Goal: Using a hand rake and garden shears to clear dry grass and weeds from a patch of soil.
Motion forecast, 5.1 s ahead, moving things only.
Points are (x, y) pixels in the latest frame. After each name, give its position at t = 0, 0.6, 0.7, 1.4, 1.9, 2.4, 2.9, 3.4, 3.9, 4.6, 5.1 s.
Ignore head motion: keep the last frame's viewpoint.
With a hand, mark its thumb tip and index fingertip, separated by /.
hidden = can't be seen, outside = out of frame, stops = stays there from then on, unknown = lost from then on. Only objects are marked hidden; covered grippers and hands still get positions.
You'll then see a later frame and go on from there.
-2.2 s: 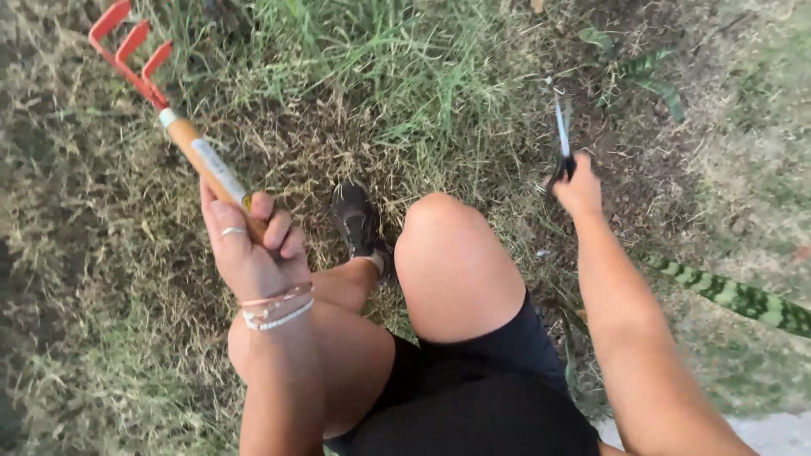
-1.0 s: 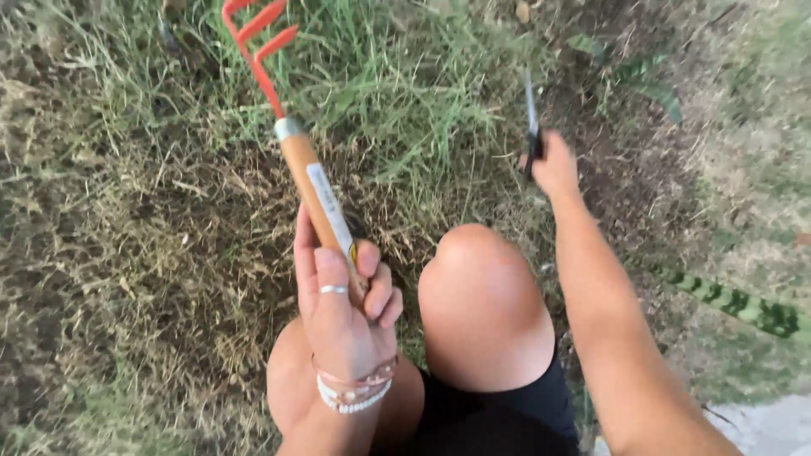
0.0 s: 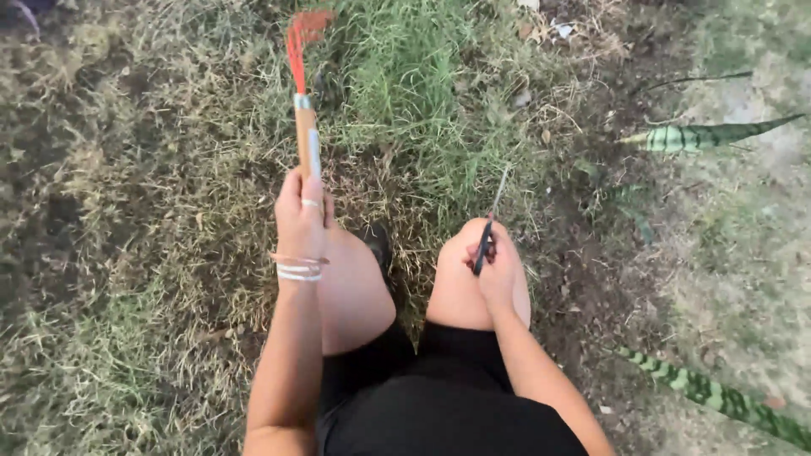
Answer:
orange hand rake with wooden handle: (304, 115) (285, 154) (247, 156) (248, 145) (292, 127) (294, 124) (285, 130) (260, 163) (229, 181) (283, 316) (264, 321)
scissors with black and red handles: (489, 225) (455, 238) (465, 240) (523, 233) (564, 247) (542, 245) (537, 241) (473, 233) (448, 239) (447, 265) (452, 243)
left hand: (312, 176)/(323, 168) (325, 221)/(302, 197) (299, 216)/(276, 196) (291, 206)/(274, 182) (309, 191)/(304, 164) (306, 188)/(299, 161) (305, 197)/(299, 167) (292, 227)/(280, 192) (271, 238)/(261, 206) (315, 368)/(317, 370) (304, 369)/(307, 364)
right hand: (469, 245)/(484, 229) (447, 264)/(455, 239) (453, 261)/(458, 247) (508, 265)/(509, 246) (545, 271)/(546, 261) (525, 268)/(528, 258) (521, 269)/(525, 253) (470, 268)/(468, 242) (443, 267)/(441, 241) (451, 297)/(440, 271) (453, 272)/(448, 247)

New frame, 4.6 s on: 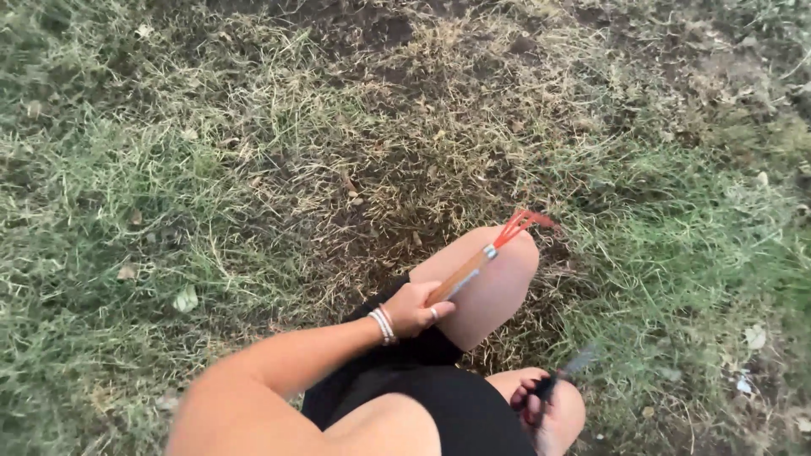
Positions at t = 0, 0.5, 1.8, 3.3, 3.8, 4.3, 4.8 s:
orange hand rake with wooden handle: (482, 260) (474, 247) (608, 251) (602, 313) (451, 148) (479, 182) (498, 209)
scissors with black and red handles: (556, 377) (566, 371) (582, 447) (596, 415) (607, 351) (610, 405) (631, 393)
left hand: (452, 307)/(440, 306) (452, 299)/(443, 296) (578, 267)/(578, 267) (586, 304)/(604, 315) (438, 173)/(438, 148) (468, 208)/(465, 182) (485, 231)/(485, 208)
right hand: (531, 395)/(540, 372) (543, 384)/(554, 368) (561, 454)/outside (593, 432)/(590, 428) (602, 377)/(619, 359) (590, 412)/(617, 419) (631, 406)/(630, 403)

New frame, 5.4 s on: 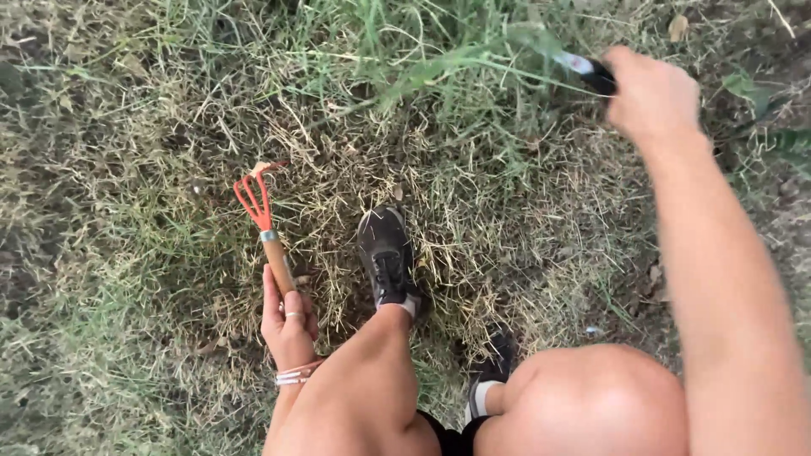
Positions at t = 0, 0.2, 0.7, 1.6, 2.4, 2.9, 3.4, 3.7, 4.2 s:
orange hand rake with wooden handle: (271, 244) (274, 245) (264, 250) (457, 89) (118, 212) (125, 216) (128, 220) (129, 229) (317, 80)
scissors with black and red handles: (585, 68) (569, 120) (534, 130) (510, 203) (572, 64) (459, 61) (426, 60) (452, 65) (514, 114)
left hand: (295, 294)/(266, 267) (294, 294)/(268, 268) (283, 296)/(260, 272) (440, 121)/(467, 85) (167, 243)/(139, 237) (166, 246)/(150, 235) (169, 253)/(153, 242) (166, 260)/(152, 250) (320, 129)/(305, 90)
right hand: (616, 98)/(606, 76) (588, 159)/(582, 93) (559, 162)/(550, 109) (522, 237)/(521, 197) (599, 96)/(588, 63) (500, 82)/(488, 54) (438, 81)/(435, 48) (458, 60)/(465, 61) (520, 154)/(538, 105)

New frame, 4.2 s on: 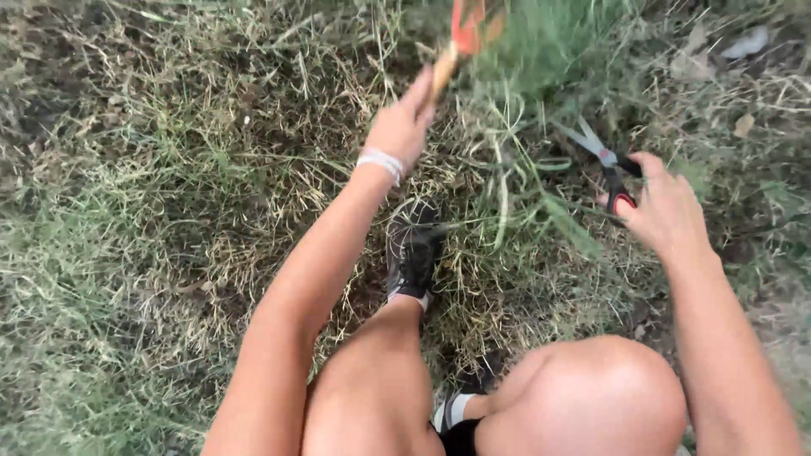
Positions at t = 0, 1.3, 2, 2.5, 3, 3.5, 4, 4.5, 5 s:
orange hand rake with wooden handle: (449, 61) (330, 238) (319, 234) (346, 154) (267, 291) outside (329, 102) (322, 167) (116, 209)
scissors with black and red handles: (610, 161) (407, 70) (386, 65) (486, 138) (596, 182) (429, 112) (556, 204) (577, 167) (448, 32)
left hand: (431, 110)/(430, 66) (295, 282)/(311, 246) (288, 280)/(302, 244) (327, 208)/(326, 168) (259, 321)/(260, 297) (230, 333)/(224, 292) (327, 172)/(313, 121) (307, 216)/(308, 178) (164, 247)/(132, 235)
right hand: (606, 199)/(633, 160) (434, 95)/(409, 29) (408, 63)/(401, 41) (482, 177)/(507, 122) (597, 225)/(622, 178) (464, 115)/(457, 105) (553, 243)/(576, 201) (578, 207)/(602, 162) (455, 64)/(478, 10)

